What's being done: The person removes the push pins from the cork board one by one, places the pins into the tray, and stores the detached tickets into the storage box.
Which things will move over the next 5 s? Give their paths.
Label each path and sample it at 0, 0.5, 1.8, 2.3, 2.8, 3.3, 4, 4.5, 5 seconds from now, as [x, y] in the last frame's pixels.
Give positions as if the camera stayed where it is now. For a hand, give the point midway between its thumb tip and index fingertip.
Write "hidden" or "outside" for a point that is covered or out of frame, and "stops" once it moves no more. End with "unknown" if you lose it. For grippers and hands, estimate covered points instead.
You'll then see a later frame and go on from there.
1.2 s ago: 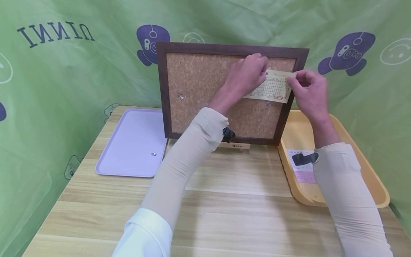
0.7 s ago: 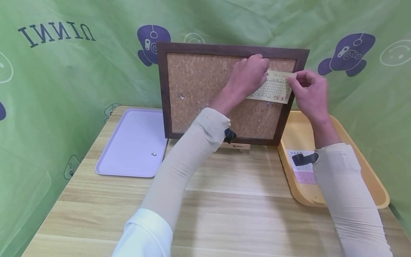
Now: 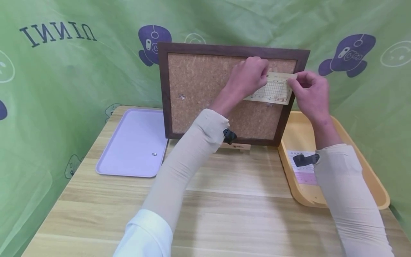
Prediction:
yellow paper ticket: [268, 87] [267, 88] [273, 106] [287, 120] [300, 134] [304, 146] [311, 163] [311, 169] [311, 172]
small clear push pin: hidden hidden [190, 108] [160, 122] [146, 133] [145, 139] hidden hidden hidden
left hand: [260, 75] [258, 79] [193, 107] [163, 123] [149, 133] [148, 142] [147, 147] [147, 150] [144, 152]
right hand: [291, 79] [290, 80] [303, 99] [318, 116] [330, 132] [332, 142] [330, 155] [325, 160] [323, 164]

